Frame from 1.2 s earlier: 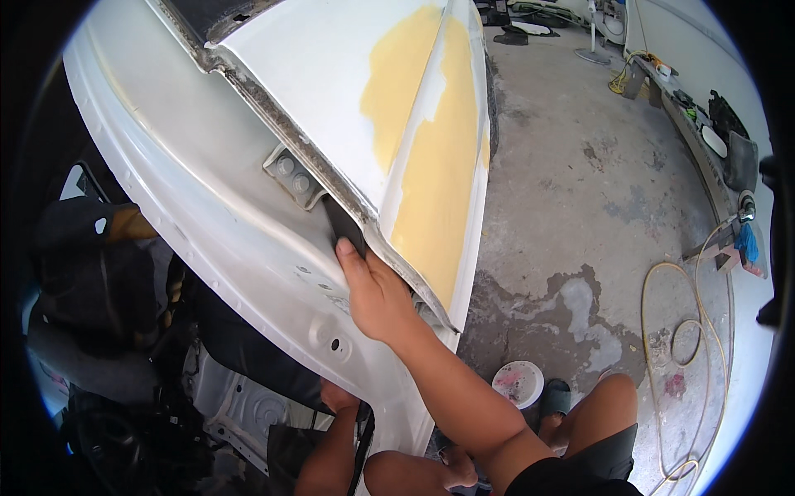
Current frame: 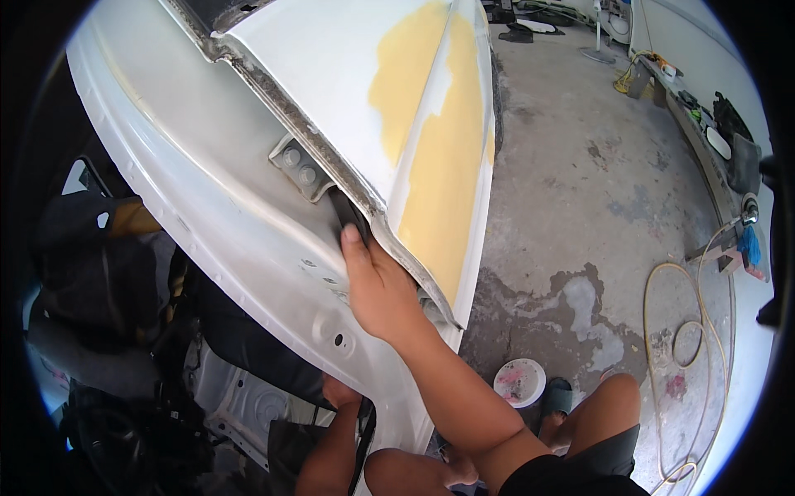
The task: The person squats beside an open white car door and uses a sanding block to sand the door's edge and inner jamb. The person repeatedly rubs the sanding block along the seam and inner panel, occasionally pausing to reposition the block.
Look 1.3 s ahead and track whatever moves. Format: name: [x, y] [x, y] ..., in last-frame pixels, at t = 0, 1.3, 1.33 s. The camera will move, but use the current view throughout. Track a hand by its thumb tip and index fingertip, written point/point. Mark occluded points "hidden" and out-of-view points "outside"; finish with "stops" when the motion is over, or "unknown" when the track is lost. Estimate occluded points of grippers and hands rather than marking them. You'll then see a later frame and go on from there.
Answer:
black sanding block: [350, 216] [413, 368] [402, 360]
right hand: [350, 228]/[352, 213] [413, 379]/[411, 360] [405, 369]/[403, 348]

